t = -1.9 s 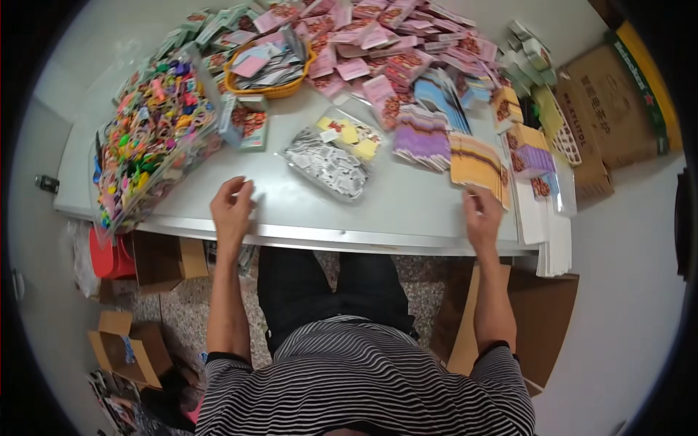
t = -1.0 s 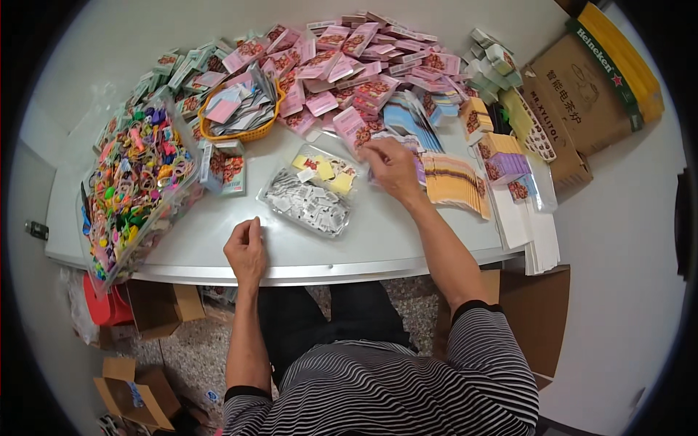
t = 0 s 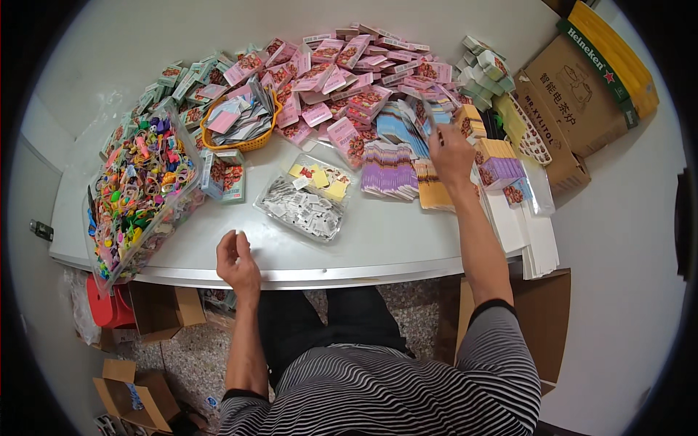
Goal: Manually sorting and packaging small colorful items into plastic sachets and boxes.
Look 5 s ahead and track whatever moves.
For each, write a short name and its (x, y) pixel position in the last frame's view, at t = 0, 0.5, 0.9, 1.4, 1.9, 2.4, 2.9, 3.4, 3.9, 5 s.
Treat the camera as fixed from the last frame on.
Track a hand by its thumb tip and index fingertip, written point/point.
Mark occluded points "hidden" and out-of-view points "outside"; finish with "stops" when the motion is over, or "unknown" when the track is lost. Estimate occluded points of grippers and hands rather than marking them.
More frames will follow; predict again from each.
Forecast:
light blue printed carton: (430, 120) (292, 302) (305, 329) (321, 316) (322, 327) (327, 342) (329, 343) (331, 346) (331, 347) (309, 347)
left hand: (241, 235)/(238, 229) (304, 304)/(309, 271) (312, 345)/(321, 321) (317, 317)/(299, 296) (313, 328)/(302, 304) (312, 325)/(312, 320) (316, 331)/(316, 322) (321, 332)/(323, 327) (319, 337)/(322, 330) (305, 344)/(306, 331)
right hand: (436, 131)/(438, 128) (310, 322)/(304, 296) (324, 339)/(317, 318) (326, 306)/(331, 282) (328, 320)/(325, 306) (330, 327)/(329, 320) (334, 326)/(328, 322) (336, 329)/(331, 327) (336, 334)/(331, 331) (315, 334)/(313, 332)

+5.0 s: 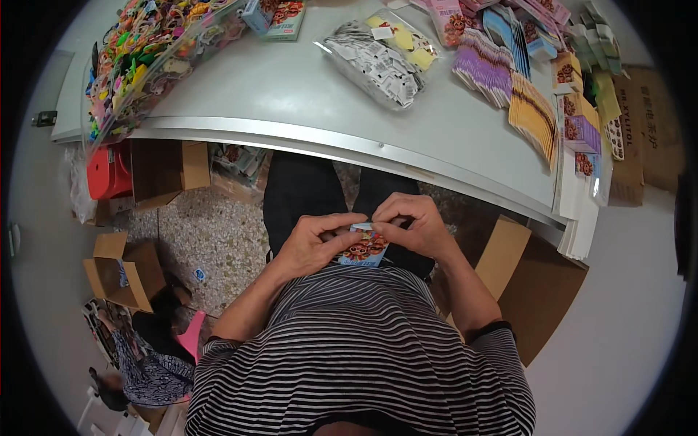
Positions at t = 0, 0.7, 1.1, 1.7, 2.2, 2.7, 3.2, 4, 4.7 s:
light blue printed carton: (362, 245) (364, 229) (325, 190) (281, 61) (281, 65) (289, 68) (288, 79) (279, 66) (249, 68)
small yellow sticker: hidden hidden hidden hidden (408, 29) (409, 21) (286, 52) hidden hidden
left hand: (355, 238)/(360, 219) (354, 225)/(358, 211) (272, 173)/(315, 164) (290, 59)/(281, 54) (288, 60)/(281, 55) (302, 76)/(286, 51) (298, 87)/(280, 53) (283, 76)/(268, 59) (255, 83)/(237, 52)
right hand: (378, 228)/(376, 224) (384, 236)/(379, 209) (352, 221)/(344, 218) (445, 78)/(448, 62) (417, 32)/(408, 15) (417, 22)/(420, 22) (295, 49)/(292, 45) (268, 6)/(270, 5) outside

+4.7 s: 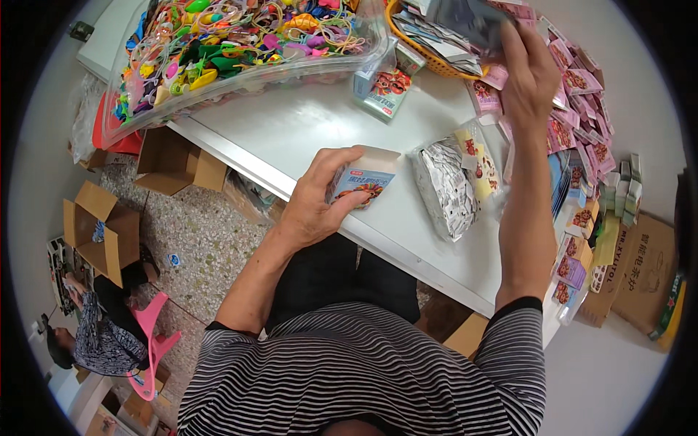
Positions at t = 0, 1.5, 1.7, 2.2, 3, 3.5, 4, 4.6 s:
light blue printed carton: (363, 180) (372, 197) (370, 181) (364, 181) (369, 182) (370, 190) (363, 196) (358, 193)
small white packet: hidden hidden hidden hidden (463, 156) (488, 160) (391, 170) (372, 173)
left hand: (362, 199)/(357, 151) (372, 211)/(357, 159) (371, 198)/(349, 145) (367, 197)/(342, 144) (373, 199)/(347, 144) (372, 208)/(348, 152) (365, 213)/(342, 157) (359, 213)/(338, 156)
right hand: (504, 30)/(497, 17) (457, 143)/(457, 133) (500, 114)/(500, 105) (479, 177)/(476, 163) (470, 165)/(468, 155) (480, 174)/(473, 174) (391, 185)/(387, 173) (380, 189)/(381, 176)

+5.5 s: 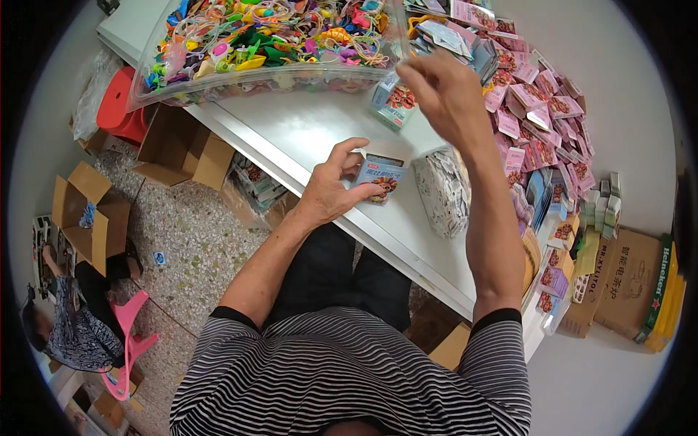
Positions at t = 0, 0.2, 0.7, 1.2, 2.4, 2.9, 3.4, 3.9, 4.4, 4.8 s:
light blue printed carton: (380, 177) (378, 173) (367, 171) (369, 169) (379, 171) (375, 170) (376, 174) (362, 183) (365, 182) (368, 188)
yellow-orange elastic trinket: hidden hidden (343, 14) (334, 24) (415, 151) (390, 160) hidden hidden hidden hidden
left hand: (379, 192)/(364, 143) (376, 190)/(359, 142) (366, 191)/(352, 143) (369, 188)/(354, 141) (380, 189)/(357, 146) (374, 189)/(355, 145) (373, 192)/(359, 151) (359, 197)/(350, 150) (361, 199)/(363, 166) (345, 184)/(359, 174)
right hand: (402, 73)/(407, 67) (355, 46)/(366, 42) (346, 9)/(343, 8) (336, 28)/(341, 16) (420, 157)/(414, 145) (399, 170)/(395, 151) (393, 192)/(386, 175) (413, 179)/(406, 164) (391, 184)/(383, 165) (380, 191)/(378, 180)

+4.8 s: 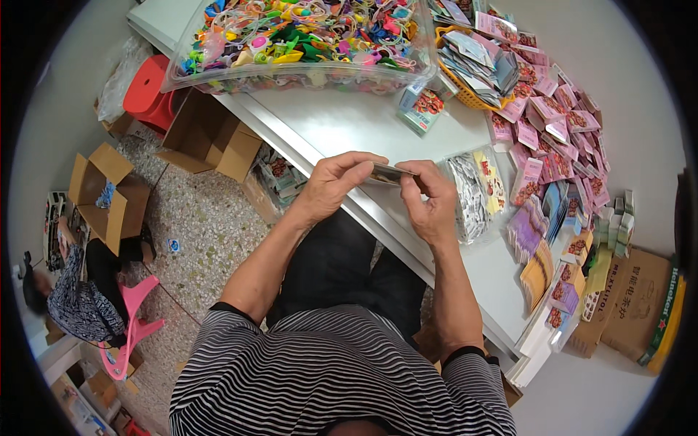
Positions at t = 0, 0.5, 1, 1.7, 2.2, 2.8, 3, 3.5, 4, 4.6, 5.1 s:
light blue printed carton: (389, 175) (391, 175) (387, 183) (390, 176) (388, 168) (389, 170) (389, 170) (414, 172) (576, 268) (571, 315) (568, 319)
left hand: (369, 170)/(382, 162) (364, 175)/(375, 162) (366, 179)/(379, 171) (369, 179)/(377, 164) (378, 168)/(386, 155) (376, 166)/(386, 155) (378, 167)/(385, 156) (406, 179)/(416, 168) (410, 147)/(405, 128) (440, 167)/(433, 159) (426, 157)/(422, 151)
right hand: (401, 178)/(399, 168) (387, 176)/(390, 170) (403, 192)/(397, 177) (407, 188)/(404, 174) (406, 176)/(405, 163) (408, 173)/(406, 162) (406, 173)/(404, 162) (424, 189)/(430, 175) (586, 292)/(595, 289) (577, 322)/(580, 323) (569, 328)/(575, 334)

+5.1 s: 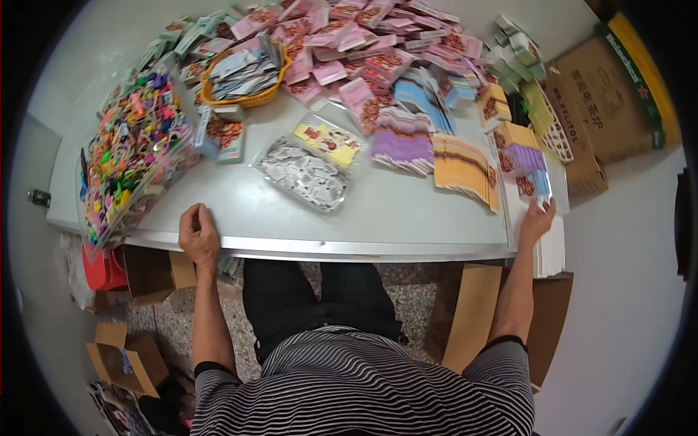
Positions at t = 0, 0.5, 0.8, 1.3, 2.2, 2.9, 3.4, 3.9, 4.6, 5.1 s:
light blue printed carton: hidden hidden (427, 94) (459, 87) (280, 287) (267, 284) (274, 274) (287, 270) (282, 319) (282, 340)
left hand: (201, 207)/(199, 205) (192, 214)/(192, 213) (194, 213)/(193, 212) (190, 208)/(183, 203) (302, 312)/(286, 248) (275, 304)/(271, 255) (266, 282)/(257, 260) (278, 276)/(261, 253) (274, 327)/(262, 298) (268, 328)/(265, 318)
right hand: (535, 198)/(551, 197) (468, 135)/(473, 129) (433, 106)/(442, 104) (464, 101)/(468, 96) (290, 326)/(286, 257) (274, 312)/(276, 270) (286, 274)/(284, 267) (298, 264)/(304, 275) (286, 315)/(279, 294) (284, 323)/(280, 315)

